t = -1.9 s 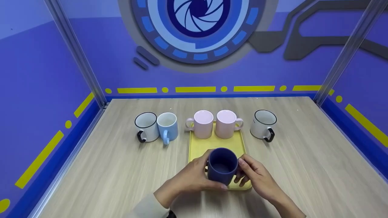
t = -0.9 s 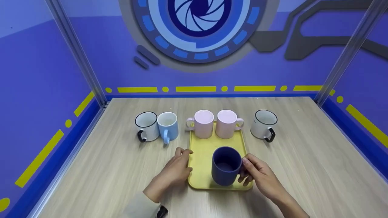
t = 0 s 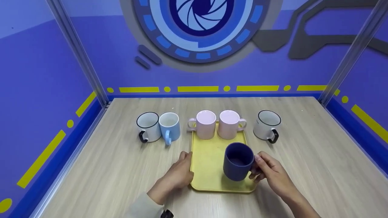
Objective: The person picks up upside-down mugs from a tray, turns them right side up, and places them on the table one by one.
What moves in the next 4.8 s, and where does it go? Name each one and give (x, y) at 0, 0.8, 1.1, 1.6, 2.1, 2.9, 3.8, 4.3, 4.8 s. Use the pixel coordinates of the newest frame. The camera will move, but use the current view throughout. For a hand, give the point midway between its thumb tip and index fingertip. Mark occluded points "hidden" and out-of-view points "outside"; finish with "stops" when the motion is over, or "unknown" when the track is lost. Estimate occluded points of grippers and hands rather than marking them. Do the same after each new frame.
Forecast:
dark blue mug: (238, 162) (281, 146) (296, 141) (299, 135) (292, 129) stops
right hand: (256, 162) (299, 153) (312, 151) (309, 146) (301, 138) (296, 134) (296, 135) (303, 141) (287, 148)

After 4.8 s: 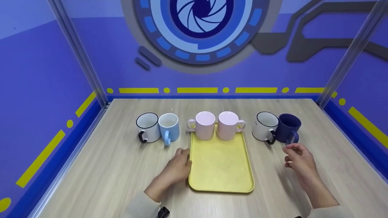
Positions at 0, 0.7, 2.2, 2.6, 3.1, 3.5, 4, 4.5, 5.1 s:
pink mug: (205, 125) (205, 125) (205, 129) (207, 128) (207, 129) (212, 138) (219, 150) (223, 163) (223, 165)
left hand: (193, 156) (192, 133) (198, 132) (199, 131) (198, 133) (202, 140) (207, 150) (210, 161) (210, 162)
right hand: (285, 149) (242, 147) (216, 139) (217, 138) (221, 136) (222, 141) (224, 152) (225, 165) (224, 166)

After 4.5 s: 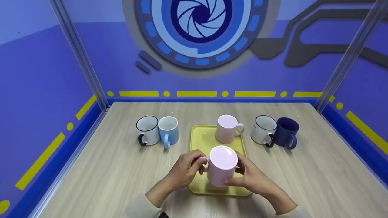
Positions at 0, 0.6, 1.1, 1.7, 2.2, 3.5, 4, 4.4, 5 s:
left hand: (209, 164) (209, 164) (209, 165) (206, 175) (205, 176) (210, 180) (209, 178) (209, 177) (208, 171)
right hand: (224, 167) (223, 169) (222, 170) (225, 166) (225, 166) (230, 157) (231, 160) (230, 164) (228, 164)

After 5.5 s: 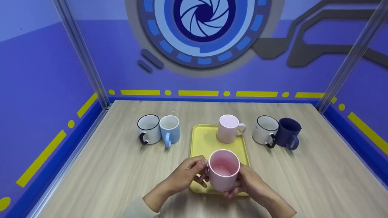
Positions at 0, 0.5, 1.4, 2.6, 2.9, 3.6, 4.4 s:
pink mug: (223, 171) (223, 170) (220, 170) (214, 169) (210, 169) (171, 153) (153, 151)
left hand: (209, 169) (208, 168) (204, 169) (199, 169) (196, 171) (165, 164) (150, 163)
right hand: (229, 168) (228, 168) (238, 170) (251, 175) stops

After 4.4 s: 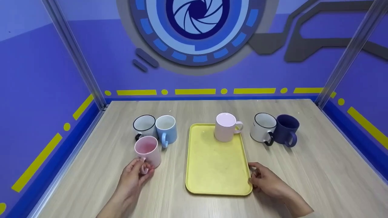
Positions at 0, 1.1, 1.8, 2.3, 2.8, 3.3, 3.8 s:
left hand: (146, 165) (149, 158) (150, 155) (151, 155) (139, 158) (162, 164) (188, 162)
right hand: (249, 174) (249, 174) (249, 174) (249, 174) (249, 174) (250, 172) (251, 163)

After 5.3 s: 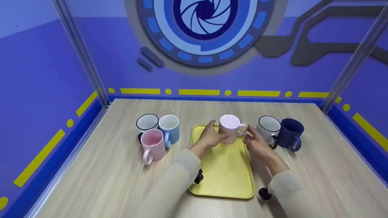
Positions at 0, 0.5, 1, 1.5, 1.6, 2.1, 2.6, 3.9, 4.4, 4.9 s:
pink mug: (229, 129) (229, 129) (228, 131) (226, 138) (226, 140) (224, 151) (222, 161) (221, 167) (224, 167) (226, 169)
left hand: (223, 129) (230, 130) (230, 131) (227, 137) (227, 139) (227, 151) (225, 161) (224, 166) (219, 168) (222, 170)
right hand: (247, 135) (246, 134) (246, 134) (244, 138) (244, 139) (244, 151) (243, 160) (240, 164) (242, 161) (244, 161)

